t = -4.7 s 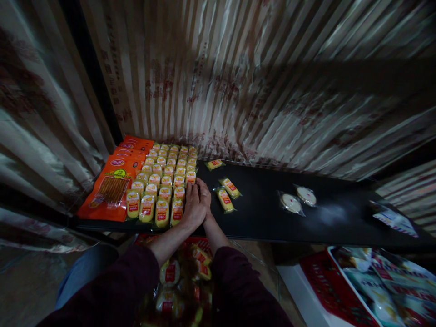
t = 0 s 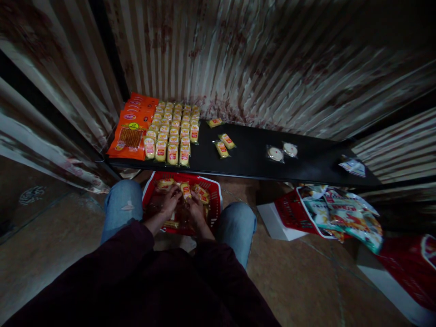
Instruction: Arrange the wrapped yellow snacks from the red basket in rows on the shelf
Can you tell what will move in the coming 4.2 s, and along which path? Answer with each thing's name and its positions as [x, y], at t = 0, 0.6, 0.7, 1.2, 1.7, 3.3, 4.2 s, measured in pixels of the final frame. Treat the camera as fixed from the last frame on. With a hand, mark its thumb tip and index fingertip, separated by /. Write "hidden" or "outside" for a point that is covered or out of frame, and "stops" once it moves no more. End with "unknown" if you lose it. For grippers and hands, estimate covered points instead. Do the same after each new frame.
left hand: [181, 193]/[179, 187] [183, 195]/[180, 193] [183, 195]/[180, 194] [185, 199]/[184, 195] [187, 198]/[188, 196] unknown

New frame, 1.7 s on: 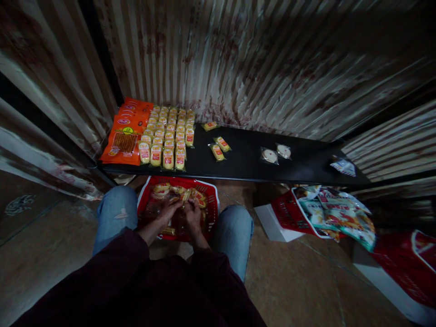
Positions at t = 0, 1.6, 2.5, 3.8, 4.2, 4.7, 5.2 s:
yellow wrapped snack with red label: [185, 196] [177, 199] [184, 196] [198, 185] [202, 168] [203, 154] [202, 148]
right hand: [186, 202]/[188, 200] [182, 203]/[182, 200] [185, 202]/[184, 198] [200, 193]/[205, 185] [204, 176]/[206, 170] [204, 164]/[206, 157] [203, 157]/[205, 150]

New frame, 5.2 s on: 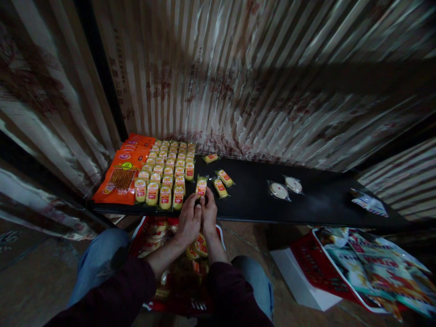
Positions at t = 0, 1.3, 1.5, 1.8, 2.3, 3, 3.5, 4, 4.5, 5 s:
yellow wrapped snack with red label: [201, 187] [190, 178] stops
right hand: [203, 196]/[204, 187] [195, 187]/[192, 181] [194, 187]/[192, 180] [198, 186]/[196, 178] [195, 185]/[193, 177] [200, 191]/[197, 182] [196, 227]/[192, 215] [179, 248]/[176, 235] [180, 243]/[178, 234] [185, 242]/[183, 234]

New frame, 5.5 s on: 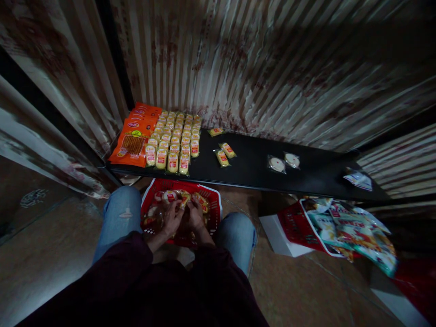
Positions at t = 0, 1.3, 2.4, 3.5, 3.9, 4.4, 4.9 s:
left hand: [181, 207]/[182, 202] [174, 201]/[171, 198] [181, 205]/[179, 199] [179, 204]/[179, 203] [177, 203]/[177, 202] [177, 204]/[179, 202] [182, 207]/[182, 198]
right hand: [188, 201]/[190, 196] [186, 206]/[189, 205] [184, 206]/[187, 202] [185, 205]/[184, 202] stops

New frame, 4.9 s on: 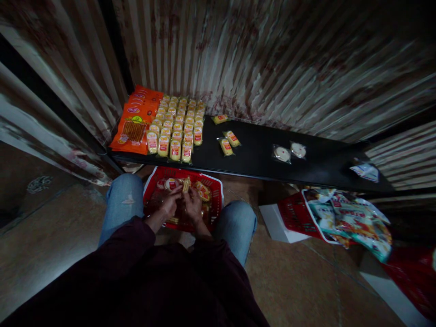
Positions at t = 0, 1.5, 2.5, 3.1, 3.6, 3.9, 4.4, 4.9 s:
yellow wrapped snack with red label: [186, 186] [202, 181] [204, 142] [200, 140] [199, 142] stops
left hand: [184, 194]/[185, 186] [196, 191]/[198, 182] [206, 154]/[206, 145] [208, 155]/[205, 144] [209, 157]/[205, 147] [208, 155]/[204, 145] [208, 155]/[205, 145] [204, 169]/[205, 156]
right hand: [186, 192]/[186, 187] [204, 190]/[208, 181] [206, 151]/[207, 142] [204, 151]/[203, 142] [205, 150]/[203, 141] [205, 148]/[205, 137] [204, 149]/[204, 137] [205, 149]/[208, 142]

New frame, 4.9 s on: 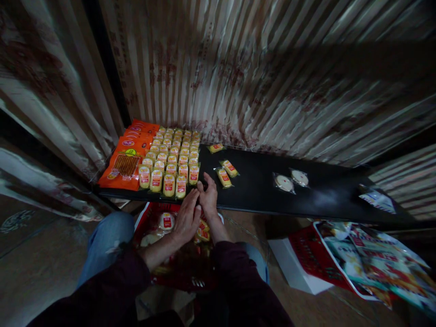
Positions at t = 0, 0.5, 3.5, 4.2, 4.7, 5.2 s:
yellow wrapped snack with red label: hidden [182, 221] [178, 230] [177, 226] stops
left hand: [199, 207]/[200, 192] [178, 237]/[185, 227] [177, 237]/[177, 228] [175, 233]/[172, 226] [177, 233]/[176, 228] [175, 233]/[176, 228]
right hand: [200, 183]/[203, 174] [189, 221]/[185, 211] [182, 229]/[185, 223] [181, 230]/[182, 225] stops

